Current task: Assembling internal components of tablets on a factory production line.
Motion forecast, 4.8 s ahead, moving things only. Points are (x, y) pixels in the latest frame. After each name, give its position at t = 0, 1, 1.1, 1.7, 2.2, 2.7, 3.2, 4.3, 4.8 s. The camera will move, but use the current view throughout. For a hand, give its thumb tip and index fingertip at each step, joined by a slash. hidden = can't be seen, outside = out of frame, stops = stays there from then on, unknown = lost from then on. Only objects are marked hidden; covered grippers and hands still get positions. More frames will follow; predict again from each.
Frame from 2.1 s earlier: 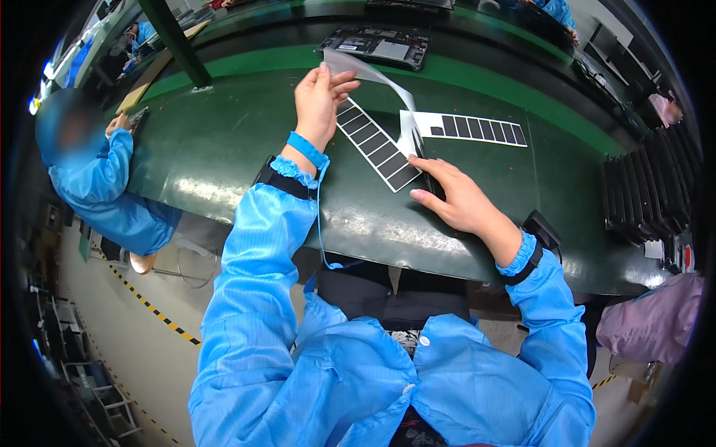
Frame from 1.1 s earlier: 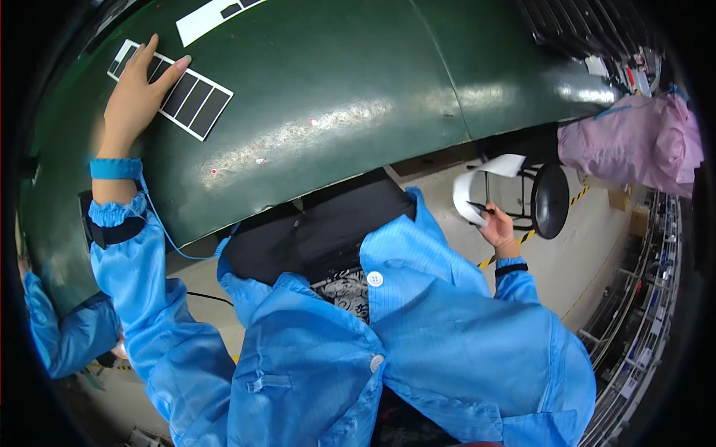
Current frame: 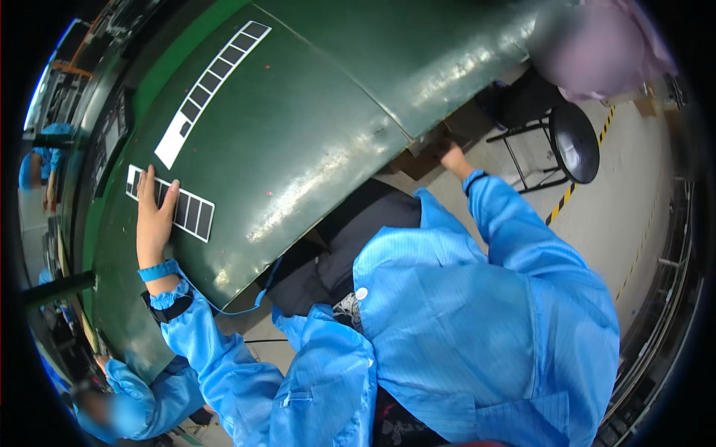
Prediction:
black tweezers: hidden (291, 1) outside outside outside outside outside outside hidden
left hand: (172, 184)/(151, 165) (199, 176)/(185, 150) (198, 178)/(182, 151) (192, 183)/(175, 157) (190, 185)/(176, 160) (200, 181)/(182, 160) (198, 174)/(182, 153) (187, 186)/(175, 162) (193, 204)/(175, 169)
right hand: (434, 150)/(435, 140) (273, 12)/(270, 2) (269, 3)/outside (270, 12)/outside (269, 13)/outside (275, 12)/outside (279, 5)/outside (265, 14)/outside outside

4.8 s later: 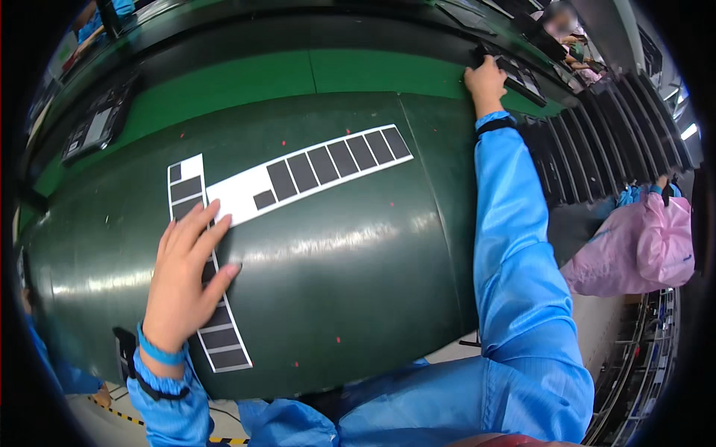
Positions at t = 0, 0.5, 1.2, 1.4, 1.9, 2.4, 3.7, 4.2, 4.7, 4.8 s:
open tablet chassis with battery: (514, 76) (515, 70) (489, 59) (470, 53) (466, 117) (413, 296) (352, 296) stops
left hand: (224, 271)/(225, 219) (213, 284)/(222, 223) (223, 270)/(227, 216) (229, 263)/(228, 213) (235, 254)/(230, 207) (237, 251)/(229, 201) (278, 244)/(249, 204) (283, 224)/(277, 183) (286, 227)/(281, 186) unknown
right hand: (468, 68)/(485, 57) (480, 52)/(491, 52) (471, 52)/(471, 50) (461, 57)/(460, 43) (513, 151)/(514, 133) (376, 371)/(393, 355) (493, 211)/(481, 187) (305, 137)/(309, 146) (300, 154)/(304, 152) (299, 154)/(302, 153)

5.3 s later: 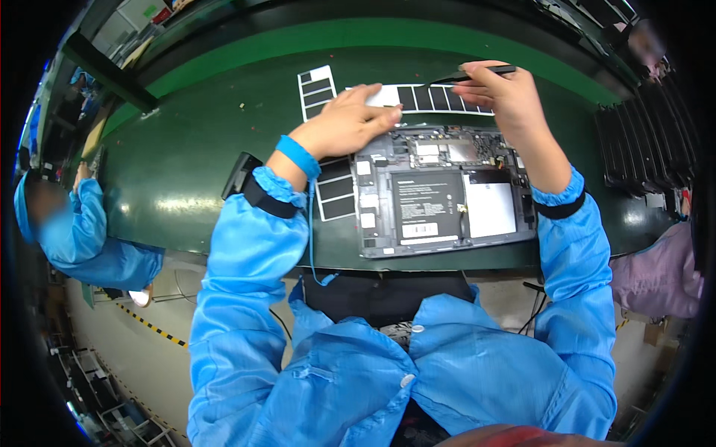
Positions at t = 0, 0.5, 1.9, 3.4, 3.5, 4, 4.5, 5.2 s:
black tweezers: (475, 75) (499, 124) (503, 127) (502, 128) (502, 128) hidden hidden (515, 118)
small black sticker: (424, 86) (457, 129) (465, 133) (462, 127) (464, 129) (460, 133) (461, 137) hidden
left hand: (391, 117)/(396, 109) (444, 133)/(433, 137) (454, 140)/(443, 150) (448, 128)/(435, 139) (450, 130)/(431, 141) (448, 131)/(427, 137) (446, 135)/(418, 141) (497, 111)/(489, 56)
right hand: (470, 65)/(464, 68) (501, 115)/(491, 113) (509, 116)/(498, 119) (503, 119)/(493, 119) (500, 121)/(491, 120) unknown

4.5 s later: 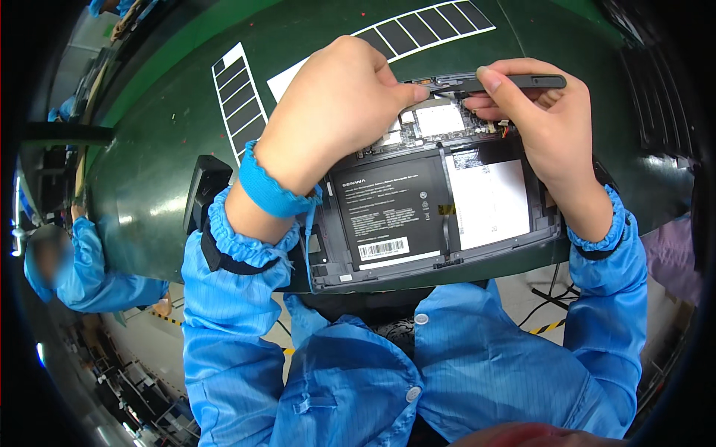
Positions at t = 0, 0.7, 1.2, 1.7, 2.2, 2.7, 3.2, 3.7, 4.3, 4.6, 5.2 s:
black tweezers: hidden (521, 55) (519, 64) (516, 31) (274, 23) (257, 51) (246, 54) (431, 23) (426, 81) (422, 79) (423, 73)
small black sticker: hidden hidden (119, 151) (119, 151) (163, 133) (194, 124) (191, 121) (246, 149) (319, 149) (311, 149) (326, 140)
left hand: (416, 90)/(376, 106) (372, 81)/outside unknown

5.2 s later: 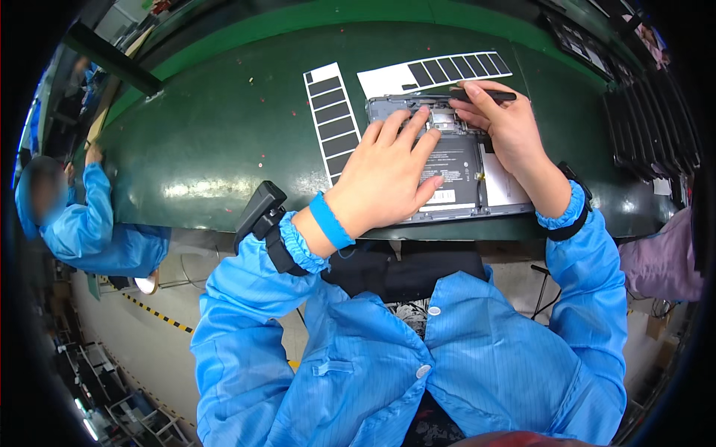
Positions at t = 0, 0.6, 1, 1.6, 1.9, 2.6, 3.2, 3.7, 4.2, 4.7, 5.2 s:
black tweezers: (472, 95) (478, 38) (338, 48) (333, 51) (356, 36) (540, 106) (536, 124) (536, 125) (539, 121) (560, 104) hidden
open tablet chassis with battery: (450, 158) (450, 158) (450, 158) (450, 158) (450, 158) (450, 158) (450, 158) (450, 158) (450, 158) (450, 158) (475, 143)
small black sticker: (309, 78) hidden hidden (308, 78) (324, 54) (510, 108) (503, 116) (504, 117) (502, 119) hidden hidden
left hand: (436, 178)/(438, 132) (316, 90)/(304, 70) (337, 105)/(314, 79) (336, 103)/(325, 79) (342, 105)/(332, 80) (501, 182)/(512, 137) (494, 198)/(511, 175) (492, 194)/(512, 174) (491, 186)/(516, 153) (494, 175)/(531, 132) (407, 215)/(382, 150)
right hand: (471, 85)/(461, 84) (477, 21)/(462, 33) (327, 47)/(334, 53) (325, 51)/(334, 57) (339, 33)/(340, 38) (541, 97)/(529, 95) (537, 117)/(526, 116) (539, 115)/(528, 114) (540, 115)/(529, 110) (563, 95)/(548, 86) (546, 162)/(558, 132)

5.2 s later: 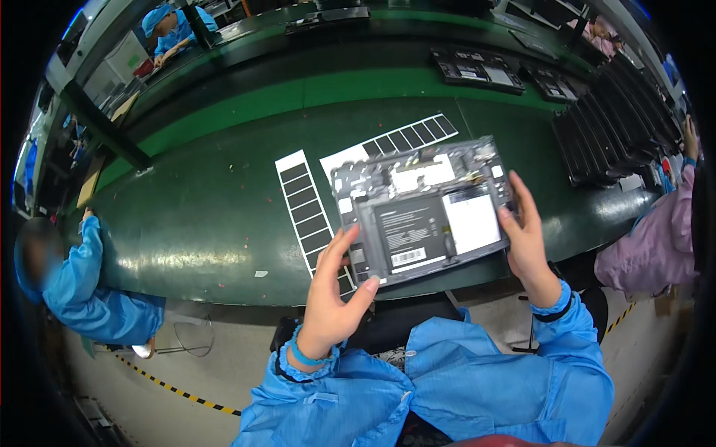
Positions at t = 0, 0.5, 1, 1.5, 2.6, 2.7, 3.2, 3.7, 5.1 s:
black tweezers: hidden hidden hidden hidden hidden hidden hidden (405, 138) (464, 152)
open tablet chassis with battery: (423, 212) (342, 68) (297, 79) (297, 79) (297, 79) (297, 79) (297, 79) (297, 79) hidden
open tablet chassis with battery: (478, 69) (478, 69) (466, 63) (508, 97) (442, 217) (434, 227) (423, 229) stops
small black sticker: (367, 166) (367, 166) (367, 166) (367, 166) (367, 166) (367, 166) (367, 166) (367, 166) (427, 171)
left hand: (374, 281)/(347, 228) (329, 251)/(310, 221) (329, 252)/(310, 220) (326, 249)/(308, 218) (407, 253)/(367, 205) (401, 260)/(361, 211) (356, 159)/(338, 149) (373, 181)/(358, 159) (422, 177)/(411, 176)
right hand: (499, 208)/(508, 176) (391, 53)/(401, 48) (432, 74)/(442, 58) (530, 124)/(526, 106) (500, 186)/(494, 161) (497, 192)/(491, 166) (390, 120)/(389, 122) (393, 130)/(395, 135) (467, 145)/(458, 144)

